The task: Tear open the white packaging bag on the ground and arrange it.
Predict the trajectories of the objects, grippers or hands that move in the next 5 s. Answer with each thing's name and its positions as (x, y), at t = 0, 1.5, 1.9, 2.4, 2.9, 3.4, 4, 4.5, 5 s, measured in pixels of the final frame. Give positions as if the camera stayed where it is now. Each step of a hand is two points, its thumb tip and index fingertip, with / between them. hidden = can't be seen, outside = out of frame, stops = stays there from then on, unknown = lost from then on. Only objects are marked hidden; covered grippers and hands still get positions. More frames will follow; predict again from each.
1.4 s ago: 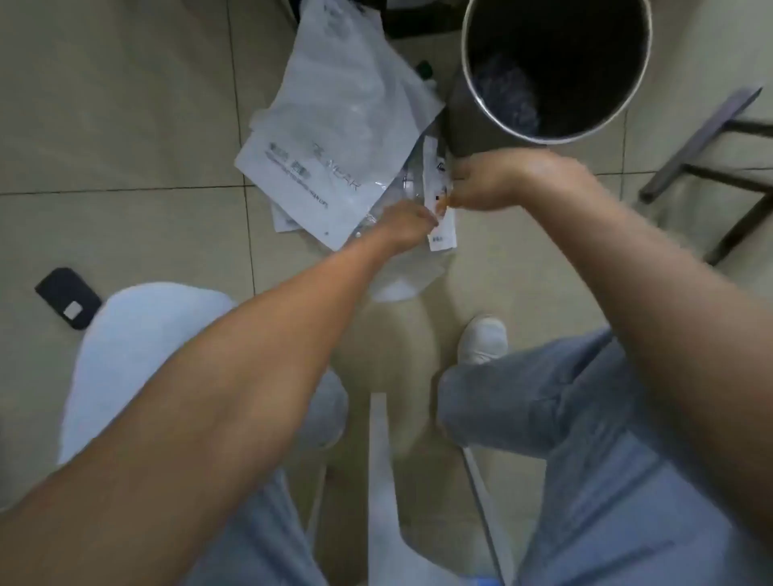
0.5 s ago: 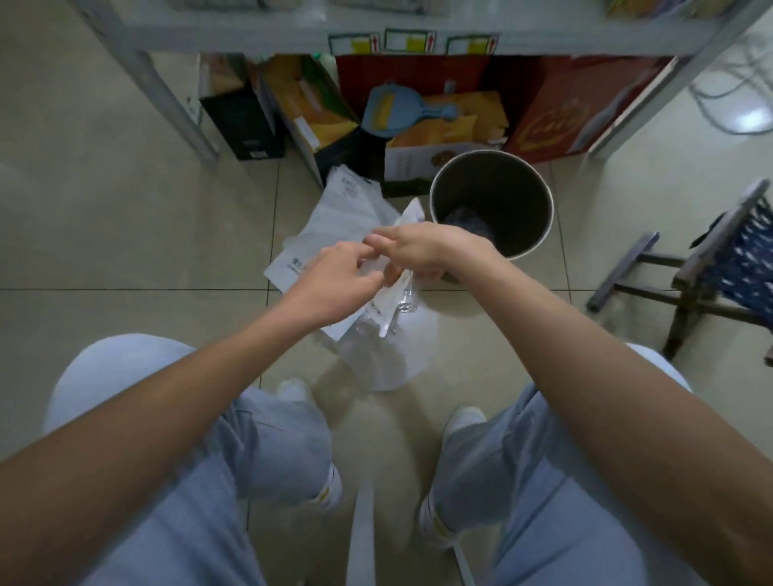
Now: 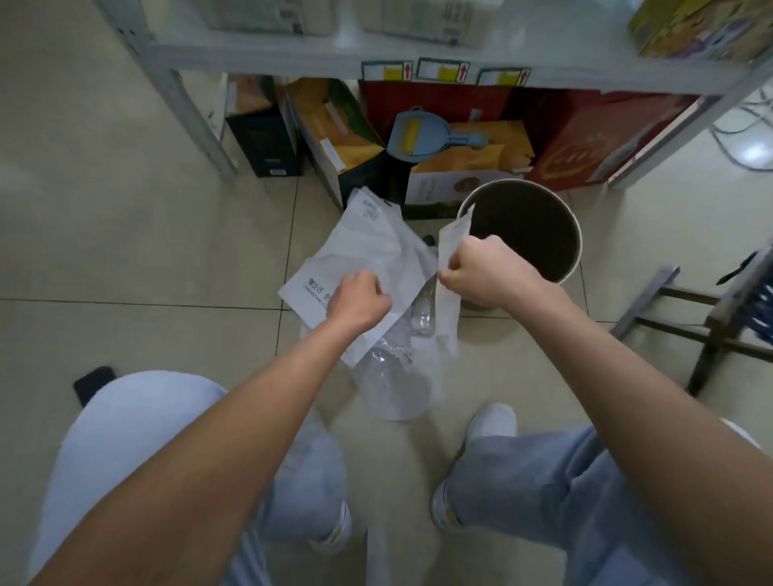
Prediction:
large white packaging bag: (360, 263) (427, 251) (432, 255) (440, 295) (432, 264) (456, 254) (463, 263) (447, 253) (444, 248)
small white pouch: (451, 278) (479, 191) (467, 189) (430, 226) (429, 196) (478, 165) (468, 180) (447, 185) (445, 177)
clear and white bag with black lettering: (323, 333) (323, 333) (323, 333) (355, 294) (391, 269) (406, 276) (402, 267) (388, 260) (389, 255)
left hand: (378, 300)/(375, 304) (450, 253)/(452, 245) (358, 239)/(372, 235) (324, 356)/(319, 362) (369, 235)/(364, 225) (436, 206)/(429, 180) (323, 258)/(324, 259) (332, 333)/(309, 298) (316, 308)/(313, 305)
right hand: (441, 276)/(452, 287) (415, 206)/(423, 238) (451, 243)/(449, 247) (433, 269)/(431, 266) (430, 246)/(425, 237) (400, 247)/(420, 206) (450, 241)/(455, 209) (445, 245)/(442, 220) (444, 240)/(443, 215)

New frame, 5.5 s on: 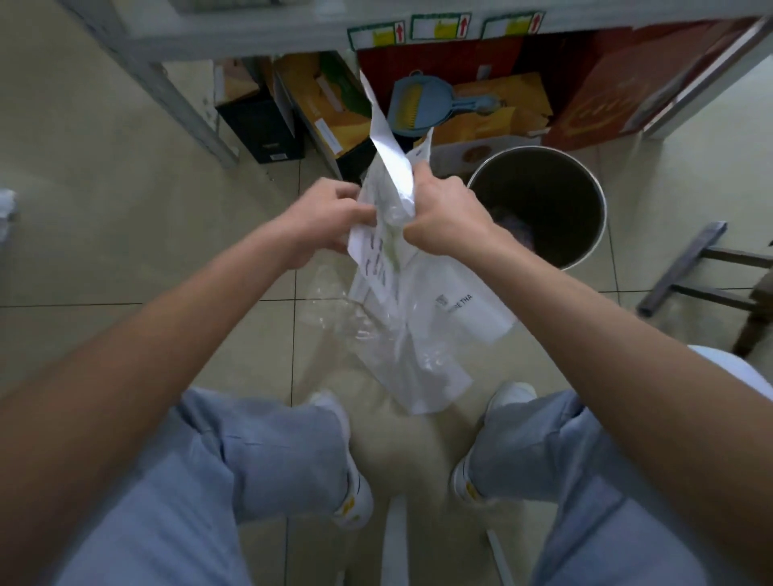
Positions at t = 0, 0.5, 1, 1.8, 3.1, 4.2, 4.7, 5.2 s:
large white packaging bag: (429, 248) (475, 260) (471, 222) (424, 182) (455, 244) (441, 176) (420, 172) (419, 181)
small white pouch: (420, 155) (439, 131) (463, 96) (423, 126) (418, 122) (450, 132) (428, 125) (434, 115)
clear and white bag with black lettering: (386, 284) (421, 290) (401, 260) (427, 249) (392, 295) (446, 265) (430, 262) (397, 268)
white bag with green print: (378, 248) (434, 262) (435, 215) hidden hidden hidden hidden hidden
clear plastic wrapper: (338, 312) (338, 312) (338, 312) (363, 296) (439, 307) (484, 305) (477, 297) (469, 327)
frosted plastic bag: (417, 372) (417, 372) (417, 372) (417, 372) (417, 372) (417, 372) (409, 363) (385, 214)
left hand: (382, 217)/(388, 211) (433, 213)/(453, 227) (388, 135)/(406, 149) (360, 312)/(351, 314) (425, 206)/(412, 176) (408, 415)/(413, 375) (387, 357)/(384, 345) (390, 205)/(387, 176)
right hand: (406, 224)/(413, 162) (392, 251)/(426, 154) (450, 184)/(455, 135) (441, 200)/(428, 147) (403, 247)/(418, 173) (451, 212)/(441, 162) (444, 207)/(430, 170) (425, 194)/(415, 149)

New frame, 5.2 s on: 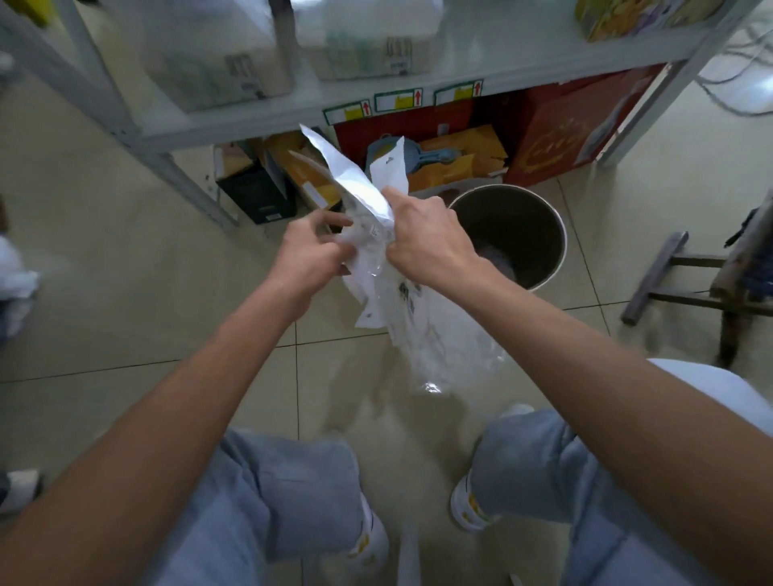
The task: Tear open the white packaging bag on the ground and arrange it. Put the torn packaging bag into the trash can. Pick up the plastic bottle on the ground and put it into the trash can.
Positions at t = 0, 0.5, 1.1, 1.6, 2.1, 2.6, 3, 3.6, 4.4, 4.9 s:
large white packaging bag: (380, 224) (426, 223) (542, 162) (518, 227) (502, 259) (492, 253) (491, 255) (492, 244) stops
small white pouch: (390, 172) (439, 144) hidden hidden hidden hidden hidden hidden hidden hidden
clear and white bag with black lettering: (372, 296) (388, 286) (494, 190) (470, 211) (468, 242) hidden hidden hidden hidden hidden
clear plastic wrapper: (435, 338) (417, 312) hidden hidden hidden hidden hidden hidden hidden hidden
frosted plastic bag: (360, 254) (395, 261) hidden hidden hidden hidden hidden hidden hidden hidden
clear bottle with white cap: hidden hidden (426, 294) (426, 294) (426, 294) (426, 294) (426, 294) (426, 294) (392, 277) (401, 232)
left hand: (363, 246)/(359, 222) (398, 215)/(415, 218) (428, 170)/(455, 146) (439, 185)/(464, 173) (446, 199)/(459, 197) (448, 204)/(456, 203) (440, 198)/(444, 202) (394, 299)/(391, 300) (400, 300)/(402, 287) (421, 252)/(379, 232)
right hand: (391, 234)/(379, 199) (408, 234)/(395, 153) (607, 113)/(568, 92) (545, 182)/(539, 180) (504, 225)/(502, 218) (462, 246)/(465, 244) (457, 250)/(468, 227) (405, 257)/(407, 244) (408, 226)/(409, 223) (384, 223)/(390, 195)

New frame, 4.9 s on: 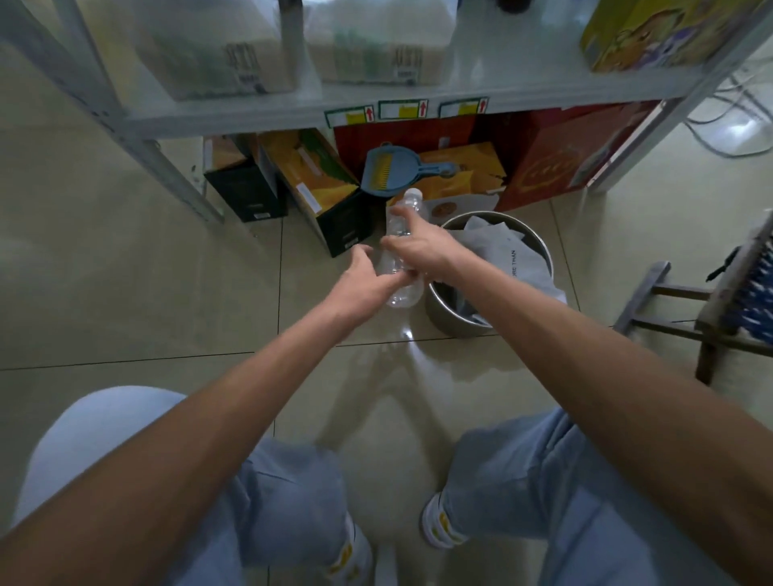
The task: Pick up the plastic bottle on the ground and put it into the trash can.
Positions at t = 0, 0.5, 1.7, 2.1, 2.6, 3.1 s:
clear bottle with white cap: (406, 248) (421, 248) (444, 218) (499, 244) (500, 265) hidden
plastic bottle with green label: (366, 282) (366, 283) (396, 233) (455, 213) (468, 259) (454, 254)
left hand: (423, 269)/(378, 243) (367, 310)/(363, 307) (400, 220)/(377, 213) (473, 236)/(443, 202) (494, 274)/(471, 244) (471, 300)/(448, 250)
right hand: (386, 235)/(392, 206) (398, 235)/(395, 215) (409, 204)/(414, 206) (475, 221)/(494, 223) (486, 267)/(486, 266) (462, 260)/(493, 248)

